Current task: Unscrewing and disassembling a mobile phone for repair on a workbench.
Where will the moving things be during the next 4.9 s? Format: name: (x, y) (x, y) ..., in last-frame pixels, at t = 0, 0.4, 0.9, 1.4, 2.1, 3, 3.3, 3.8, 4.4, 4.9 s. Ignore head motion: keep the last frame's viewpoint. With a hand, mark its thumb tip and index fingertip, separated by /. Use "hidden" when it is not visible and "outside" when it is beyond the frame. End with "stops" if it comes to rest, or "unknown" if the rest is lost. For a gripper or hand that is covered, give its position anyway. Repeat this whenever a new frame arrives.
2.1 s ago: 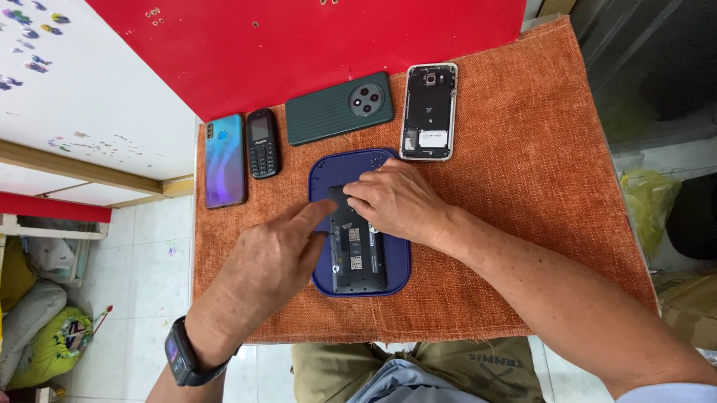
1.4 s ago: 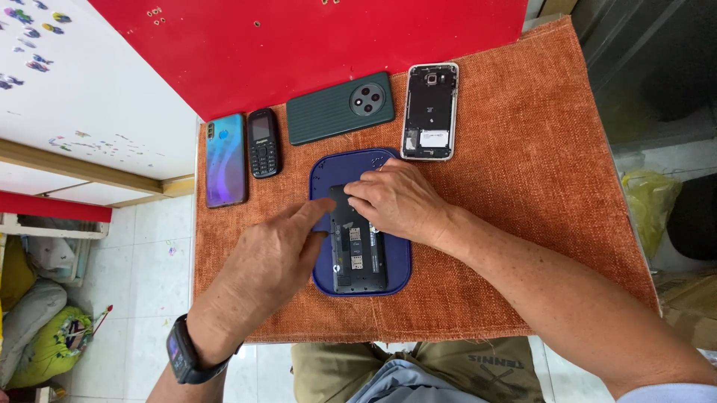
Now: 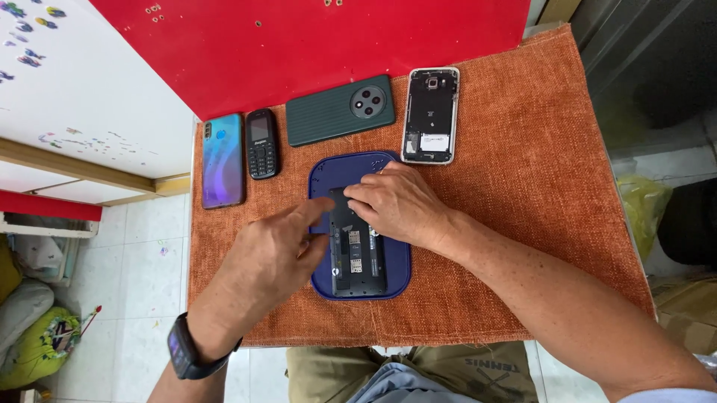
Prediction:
small gold precision screwdriver: (310, 233) (306, 236) (307, 233) (307, 232) (306, 230) hidden hidden hidden (295, 220) (286, 227)
left hand: (320, 239)/(332, 204) (323, 233)/(323, 200) (323, 236)/(323, 207) (316, 239)/(327, 217) (319, 225)/(320, 208) (304, 231)/(313, 230) (314, 216)/(300, 207) (309, 220)/(312, 195) (310, 220)/(307, 192) (304, 225)/(304, 196)
right hand: (351, 201)/(344, 190) (351, 202)/(345, 191) (350, 201)/(345, 190) (349, 199)/(349, 199) (350, 200)/(348, 196) (338, 198)/(323, 193) (340, 201)/(324, 192) (354, 190)/(343, 185) (350, 193)/(342, 189) (338, 207)/(330, 203)

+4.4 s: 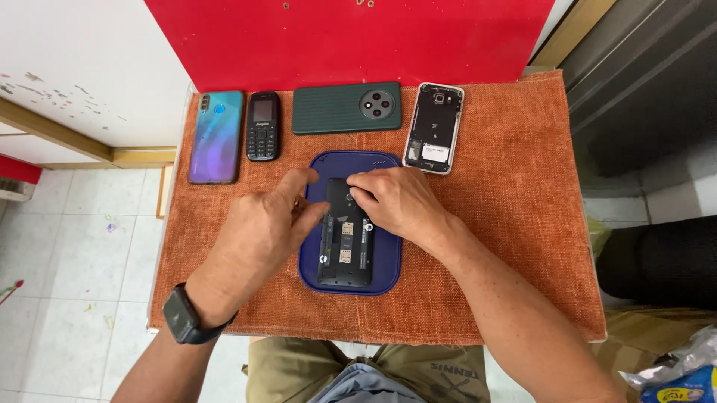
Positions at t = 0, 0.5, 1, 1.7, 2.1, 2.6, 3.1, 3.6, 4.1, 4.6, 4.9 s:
small gold precision screwdriver: (299, 207) (290, 213) (274, 185) (267, 180) (221, 192) (263, 255) (342, 217) (356, 214) (359, 201) (362, 198) hidden
left hand: (314, 209)/(315, 181) (309, 213)/(313, 184) (291, 185)/(286, 152) (280, 174)/(277, 140) (240, 188)/(227, 153) (274, 257)/(256, 223) (358, 221)/(354, 187) (362, 223)/(369, 188) (367, 203)/(380, 189) (384, 202)/(367, 183) (382, 206)/(369, 189)
right hand: (353, 189)/(345, 184) (341, 200)/(332, 196) (321, 205)/(310, 182) (307, 185)/(306, 180) (312, 177)/(306, 177) (371, 183)/(367, 178) (370, 183)/(370, 189) (370, 182)/(371, 190) (372, 182)/(379, 194) (369, 184)/(387, 197) (376, 182)/(385, 196)

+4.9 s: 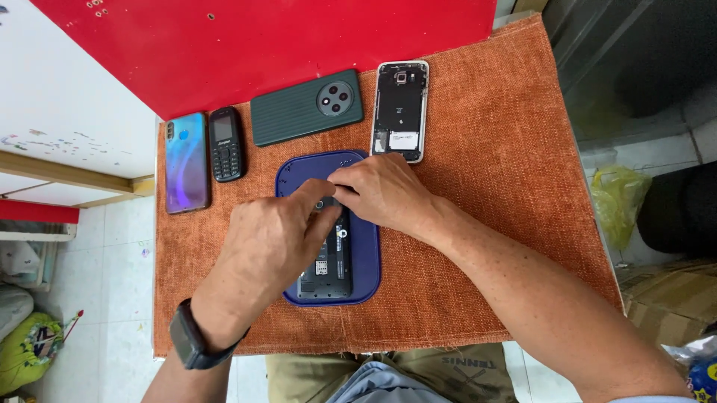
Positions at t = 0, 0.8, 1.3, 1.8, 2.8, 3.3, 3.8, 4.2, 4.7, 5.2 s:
left hand: (337, 212)/(322, 195) (341, 208)/(325, 189) (331, 233)/(340, 183) (334, 218)/(337, 194) (334, 217)/(338, 214) (330, 218)/(333, 206) (329, 207)/(320, 214) (341, 194)/(308, 217) (331, 218)/(326, 200) (329, 215)/(322, 205)
right hand: (338, 183)/(351, 196) (336, 187)/(350, 195) (339, 188)/(327, 184) (338, 186)/(347, 199) (343, 183)/(357, 198) (334, 185)/(356, 198) (339, 182)/(358, 198) (336, 189)/(355, 199) stops

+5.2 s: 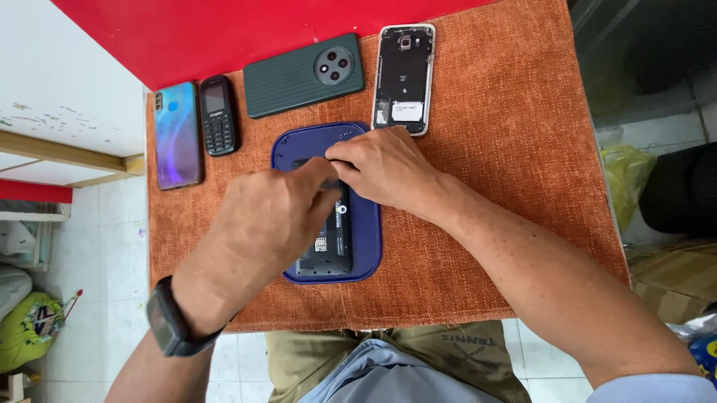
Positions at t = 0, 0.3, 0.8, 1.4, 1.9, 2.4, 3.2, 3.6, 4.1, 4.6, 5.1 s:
left hand: (331, 188)/(323, 178) (321, 195)/(336, 194) (327, 199)/(345, 177) (328, 183)/(326, 166) (339, 174)/(314, 166) (344, 169)/(318, 166) (336, 183)/(326, 171) (340, 173)/(309, 173) (321, 189)/(337, 176) (329, 192)/(337, 162) (334, 194)/(324, 196)
right hand: (338, 156)/(354, 173) (341, 155)/(359, 173) (328, 158)/(355, 176) (342, 157)/(355, 171) (338, 157)/(357, 174) (340, 161)/(350, 170) (339, 158)/(354, 173) (337, 160)/(347, 168) (327, 161)/(343, 172) (338, 157)/(352, 173) (334, 160)/(331, 162)

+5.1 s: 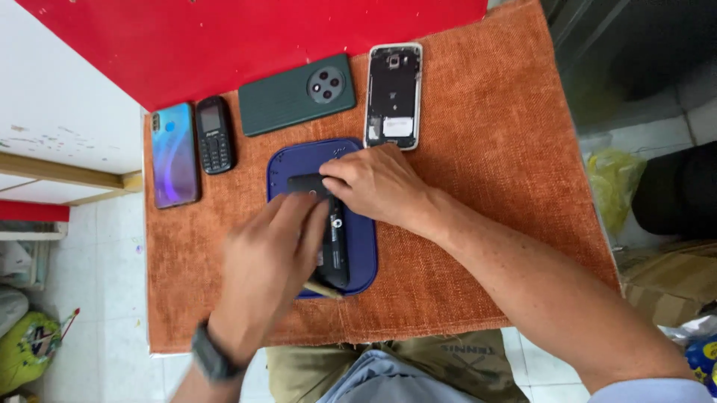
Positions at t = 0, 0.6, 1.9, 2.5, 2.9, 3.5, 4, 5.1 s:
small gold precision screwdriver: (320, 290) (267, 325) (203, 253) (301, 215) (299, 220) (306, 193) hidden hidden
left hand: (325, 208)/(315, 210) (291, 306)/(255, 295) (204, 254)/(194, 249) (301, 219)/(296, 210) (298, 225)/(292, 214) (329, 186)/(291, 202) (341, 185)/(322, 177) (338, 183)/(313, 190)
right hand: (325, 175)/(323, 176) (326, 180)/(320, 171) (327, 181)/(322, 174) (326, 180)/(322, 172) (328, 177)/(325, 174) (338, 175)/(335, 184) (346, 176)/(351, 189) (336, 173)/(347, 191)

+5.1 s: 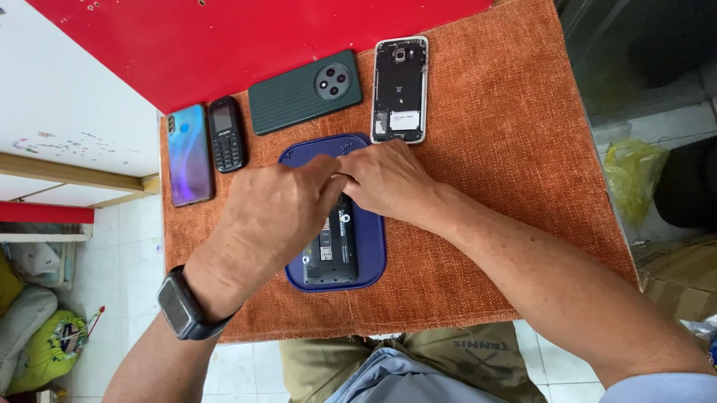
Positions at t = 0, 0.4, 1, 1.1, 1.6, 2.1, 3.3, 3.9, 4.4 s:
left hand: (345, 175)/(320, 183) (330, 178)/(331, 164) (349, 180)/(333, 174) (343, 185)/(334, 170) (343, 203)/(340, 196) (343, 176)/(320, 175) (336, 190)/(331, 199) (316, 188)/(300, 199) (321, 187)/(307, 199)
right hand: (344, 167)/(355, 185) (340, 170)/(345, 179) (348, 168)/(355, 180) (338, 175)/(346, 180) (337, 175)/(341, 178) (335, 169)/(348, 180) (339, 171)/(335, 175) (332, 176)/(328, 171) (333, 175)/(329, 171)

